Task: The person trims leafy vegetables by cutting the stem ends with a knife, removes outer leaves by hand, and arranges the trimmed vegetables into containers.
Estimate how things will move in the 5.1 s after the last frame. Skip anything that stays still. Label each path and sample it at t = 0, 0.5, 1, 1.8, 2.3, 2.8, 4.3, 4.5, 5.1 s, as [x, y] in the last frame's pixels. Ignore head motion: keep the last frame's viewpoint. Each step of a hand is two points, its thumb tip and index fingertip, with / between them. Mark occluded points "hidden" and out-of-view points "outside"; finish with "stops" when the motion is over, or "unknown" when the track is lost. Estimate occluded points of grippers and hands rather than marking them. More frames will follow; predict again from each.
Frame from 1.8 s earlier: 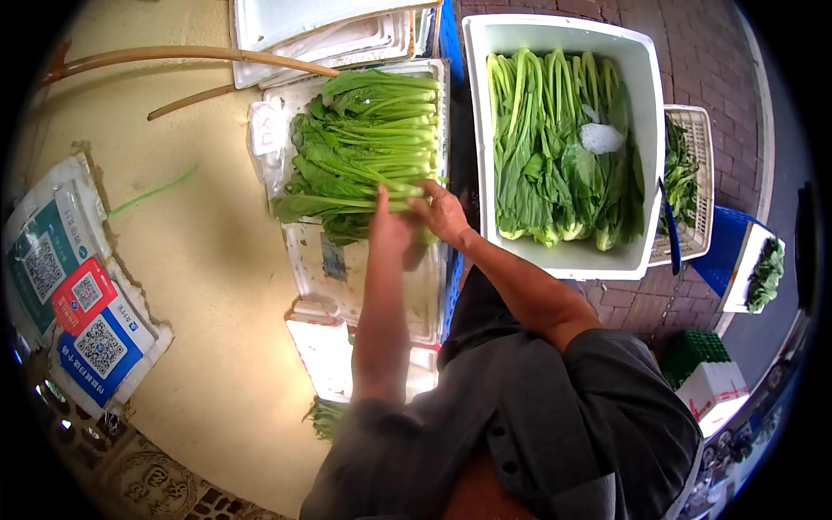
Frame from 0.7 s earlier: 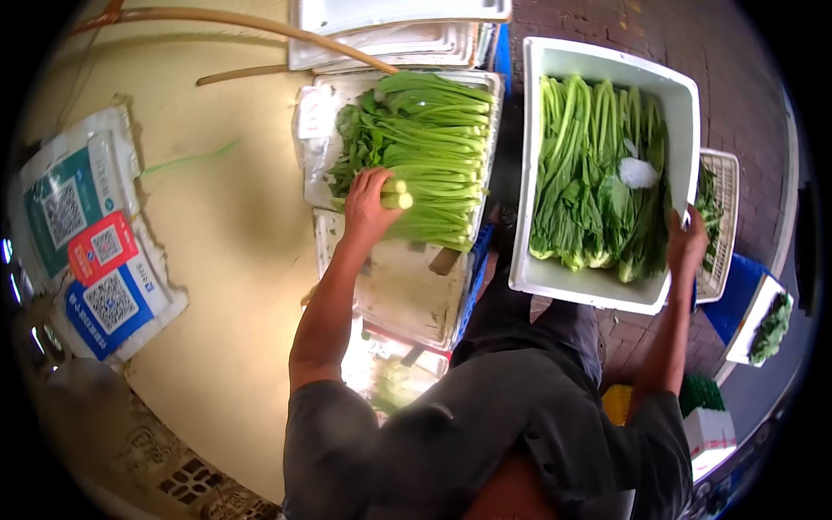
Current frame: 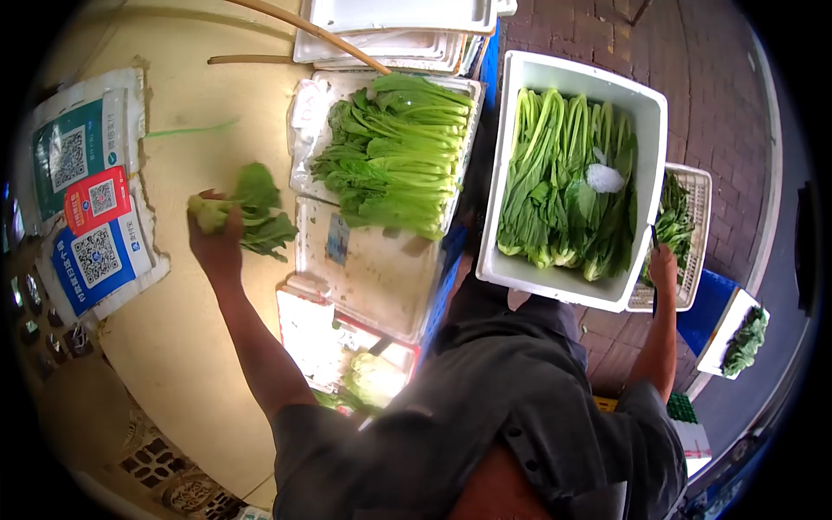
blue-handled knife: [654, 239] [678, 271] [722, 352] [728, 354] [731, 355] hidden [627, 319] [616, 310] [613, 318]
small bunch of leafy greens: [241, 216] [603, 272] [665, 326] [694, 339] [706, 325] [704, 319] [385, 211] [386, 203] [397, 193]
left hand: [235, 208]/[214, 194] [588, 283]/[616, 234] [654, 341]/[677, 305] [684, 354]/[703, 323] [695, 336]/[708, 313] [694, 330]/[707, 300] [425, 218]/[425, 187] [432, 212]/[422, 186] [553, 134]/[524, 130]
right hand: [655, 249]/[655, 254] [676, 295]/[654, 252] [698, 344]/[704, 296] [715, 325]/[710, 308] [710, 350]/[719, 326] [710, 341]/[714, 318] [653, 297]/[636, 294] [643, 284]/[625, 283] [621, 288]/[618, 287]

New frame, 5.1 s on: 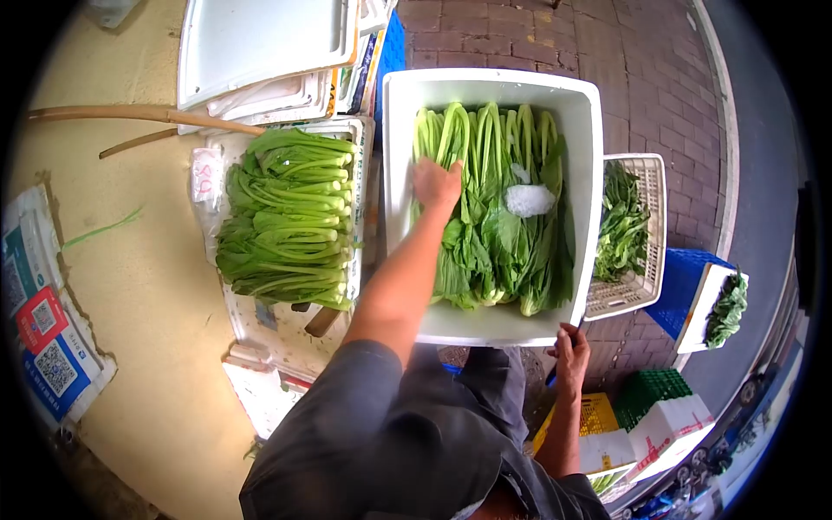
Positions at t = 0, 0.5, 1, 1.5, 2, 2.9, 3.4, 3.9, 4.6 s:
blue-handled knife: [556, 364] [486, 209] [489, 210] [481, 209] [560, 232] [572, 247] [622, 329] [503, 179] [494, 190]
bunch of thick-stemmed leafy greens: [450, 198] [451, 189] [456, 176] [448, 184] [450, 193] [433, 200] [451, 191] [450, 186] [460, 187]
white chunk of ice: [529, 200] [529, 200] [529, 200] [529, 200] [516, 208] [559, 289] hidden hidden hidden
left hand: [456, 163]/[423, 165] [456, 164]/[429, 164] [467, 178]/[431, 160] [462, 158]/[450, 150] [457, 158]/[444, 153] [447, 145]/[441, 150] [461, 148]/[452, 153] [461, 154]/[448, 148] [471, 197]/[450, 157]
right hand: [562, 329]/[560, 326] [464, 154]/[469, 154] [472, 171]/[473, 175] [463, 167]/[466, 166] [515, 218]/[525, 197] [565, 274]/[568, 259] [636, 291]/[638, 282] [480, 127]/[483, 126] [476, 164]/[472, 154]

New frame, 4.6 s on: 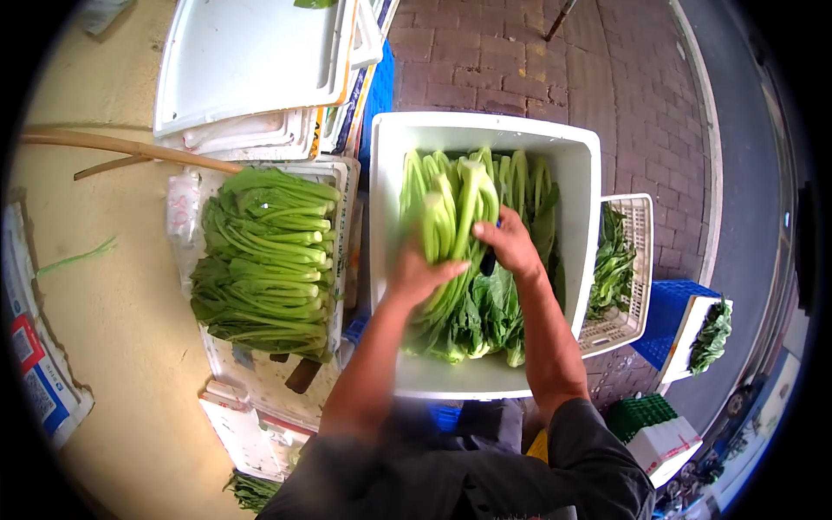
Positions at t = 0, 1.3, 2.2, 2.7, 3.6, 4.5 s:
blue-handled knife: [490, 253] [636, 451] [657, 443] [679, 414] [635, 469] [607, 425]
bunch of thick-stemmed leafy greens: [452, 247] [564, 400] [583, 407] [589, 402] [582, 392] [489, 404]
left hand: [465, 262]/[443, 215] [573, 434]/[612, 412] [595, 444]/[621, 412] [605, 441]/[625, 408] [590, 425]/[615, 399] [477, 488]/[497, 428]
right hand: [472, 227]/[467, 212] [636, 468]/[650, 419] [654, 455]/[661, 430] [686, 421]/[672, 406] [662, 430]/[659, 407] [631, 385]/[617, 380]

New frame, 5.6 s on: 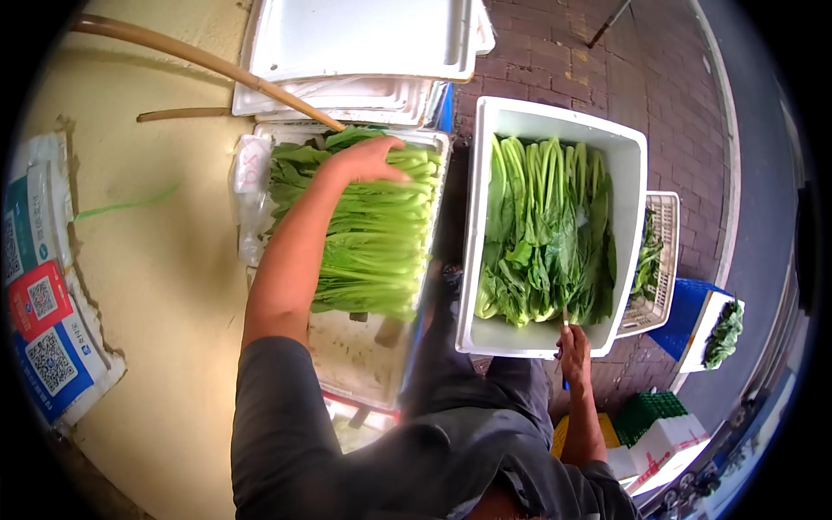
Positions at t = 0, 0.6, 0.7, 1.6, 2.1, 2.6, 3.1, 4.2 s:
blue-handled knife: [566, 333] [582, 326] [588, 327] [613, 333] [619, 329] [624, 318] [672, 285] [687, 328]
large bunch of leafy greens: [539, 227] [539, 227] [539, 227] [547, 224] [547, 223] [570, 214] [622, 264] [634, 329]
left hand: [405, 180]/[400, 144] [483, 159]/[471, 143] [537, 185]/[527, 166] [559, 166]/[542, 174] [563, 173]/[530, 166] [587, 188]/[552, 160] [638, 286]/[641, 223] [656, 339]/[667, 290]
right hand: [567, 326]/[561, 336] [584, 325]/[576, 332] [588, 324]/[582, 328] [610, 331]/[605, 333] [614, 327]/[608, 330] [618, 319]/[613, 320] [678, 287]/[664, 272] [685, 331]/[677, 306]

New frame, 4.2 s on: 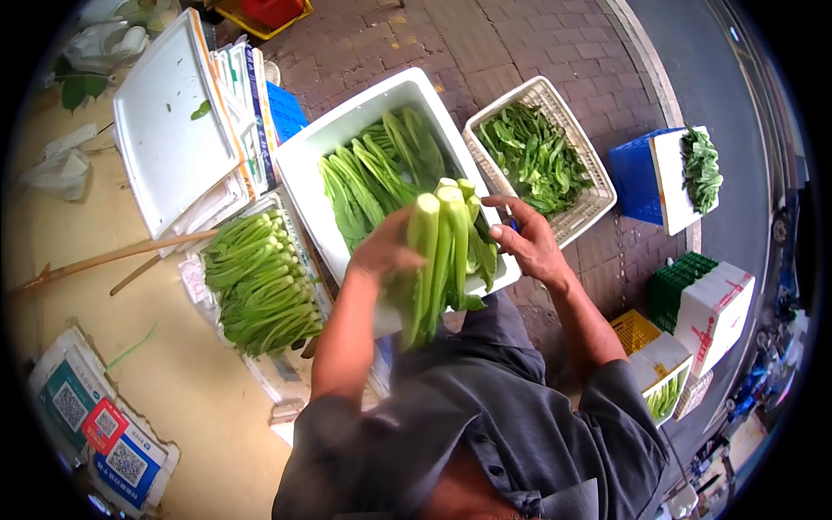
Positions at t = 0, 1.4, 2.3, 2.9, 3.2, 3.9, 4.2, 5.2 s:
blue-handled knife: [508, 221] [466, 233] [472, 248] [429, 263] [444, 258] [492, 274] [499, 277] [468, 296]
large bunch of leafy greens: [442, 257] [430, 261] [421, 267] [431, 267] [437, 268] [457, 274] [462, 274] [207, 334]
single broad green leaf: [484, 253] [539, 114] stops
left hand: [428, 264]/[443, 204] [404, 238]/[422, 209] [415, 257]/[426, 222] [445, 274]/[423, 224] [450, 284]/[427, 232] [468, 298]/[456, 234] [469, 298]/[459, 232] [226, 348]/[178, 314]
right hand: [490, 230]/[487, 206] [445, 238]/[449, 229] [449, 252]/[450, 248] [439, 278]/[430, 231] [458, 275]/[443, 242] [497, 286]/[495, 260] [501, 292]/[497, 263] [434, 263]/[438, 254]

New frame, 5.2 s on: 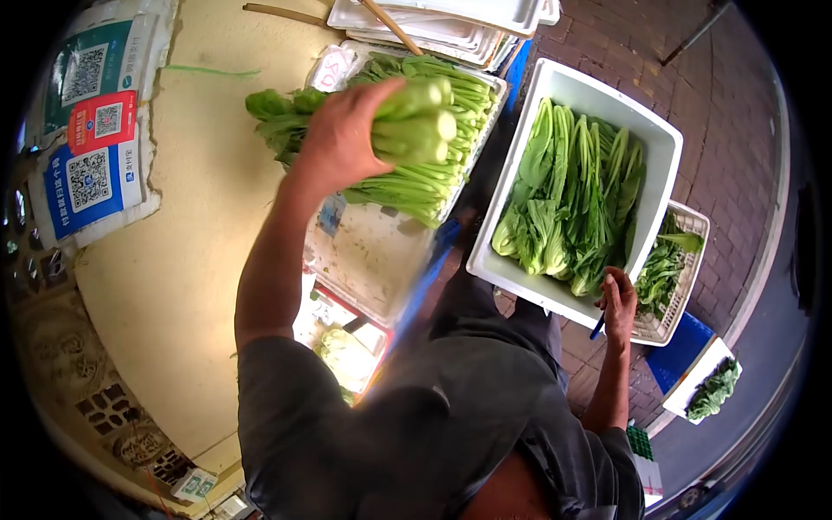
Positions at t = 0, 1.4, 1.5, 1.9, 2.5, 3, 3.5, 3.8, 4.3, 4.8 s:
blue-handled knife: [602, 318] [459, 169] [444, 160] [460, 182] [428, 180] [449, 177] [594, 253] [640, 347] [552, 278] [440, 168]
large bunch of leafy greens: [364, 123] [379, 167] stops
thick leafy vegetable stalk: hidden [383, 154] [382, 155] [358, 136] [396, 111] stops
thin green leaf stalk: hidden hidden hidden hidden hidden [419, 150] [674, 155] [711, 277] hidden hidden
left hand: [403, 159]/[398, 73] [400, 206]/[404, 189] [402, 218]/[406, 199] [411, 219]/[414, 201] [411, 218]/[417, 200] [415, 212]/[406, 179] [403, 211]/[395, 191] [370, 214]/[366, 220] [378, 182]/[364, 181] [376, 190]/[366, 188]
right hand: [609, 275]/[607, 269] [446, 174]/[455, 157] [434, 165]/[439, 142] [431, 145]/[440, 149] [425, 184]/[430, 176] [442, 179]/[448, 177] [618, 226]/[609, 230] [663, 316]/[665, 318] [546, 223]/[548, 217] [432, 169]/[442, 167]

